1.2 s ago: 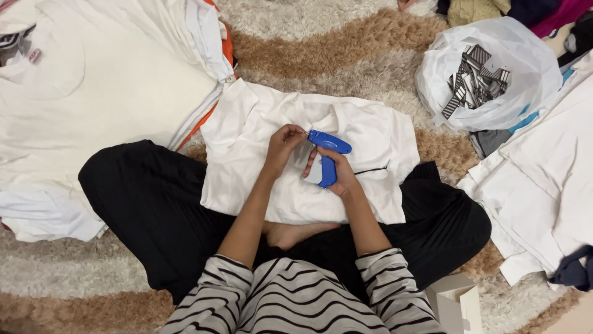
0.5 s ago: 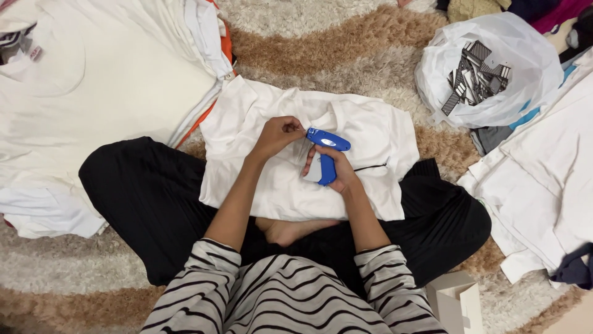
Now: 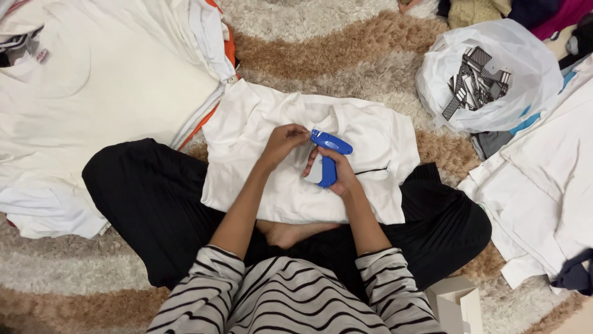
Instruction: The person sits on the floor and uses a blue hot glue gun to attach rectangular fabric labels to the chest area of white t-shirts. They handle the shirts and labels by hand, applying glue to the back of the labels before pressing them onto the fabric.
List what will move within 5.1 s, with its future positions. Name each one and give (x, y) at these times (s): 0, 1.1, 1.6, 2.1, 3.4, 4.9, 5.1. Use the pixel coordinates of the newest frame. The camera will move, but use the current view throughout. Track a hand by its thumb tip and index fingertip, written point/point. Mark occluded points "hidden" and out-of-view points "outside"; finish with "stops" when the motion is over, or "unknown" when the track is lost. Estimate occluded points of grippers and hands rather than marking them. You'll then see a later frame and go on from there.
blue glue gun: (329, 153) (330, 156) (323, 160) (320, 161) (430, 140) (450, 168) (450, 168)
black-and-white striped label: (303, 152) (307, 155) (312, 153) (308, 141) (318, 135) (320, 131) (314, 137)
left hand: (308, 136)/(308, 133) (311, 139)/(312, 130) (316, 135)/(316, 136) (307, 125)/(308, 129) (313, 117)/(314, 113) (204, 150)/(201, 151) (198, 160)/(194, 154)
right hand: (320, 147)/(313, 154) (319, 145)/(315, 154) (308, 162)/(310, 161) (303, 164)/(308, 166) (414, 148)/(443, 139) (417, 169)/(431, 171) (399, 198)/(413, 180)

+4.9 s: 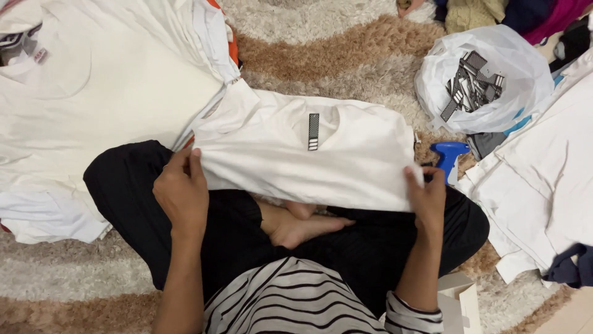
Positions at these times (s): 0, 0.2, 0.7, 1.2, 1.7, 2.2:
black-and-white striped label: (313, 132) (307, 137) (260, 169) hidden hidden hidden
white t-shirt: (304, 160) (300, 165) (263, 173) (130, 117) outside (49, 94)
left hand: (195, 149)/(192, 151) (189, 160)/(185, 154) (87, 207)/(87, 191) outside outside outside
right hand: (409, 170)/(422, 172) (391, 198)/(405, 181) (431, 193)/(422, 182) (232, 6)/outside outside (147, 0)/outside

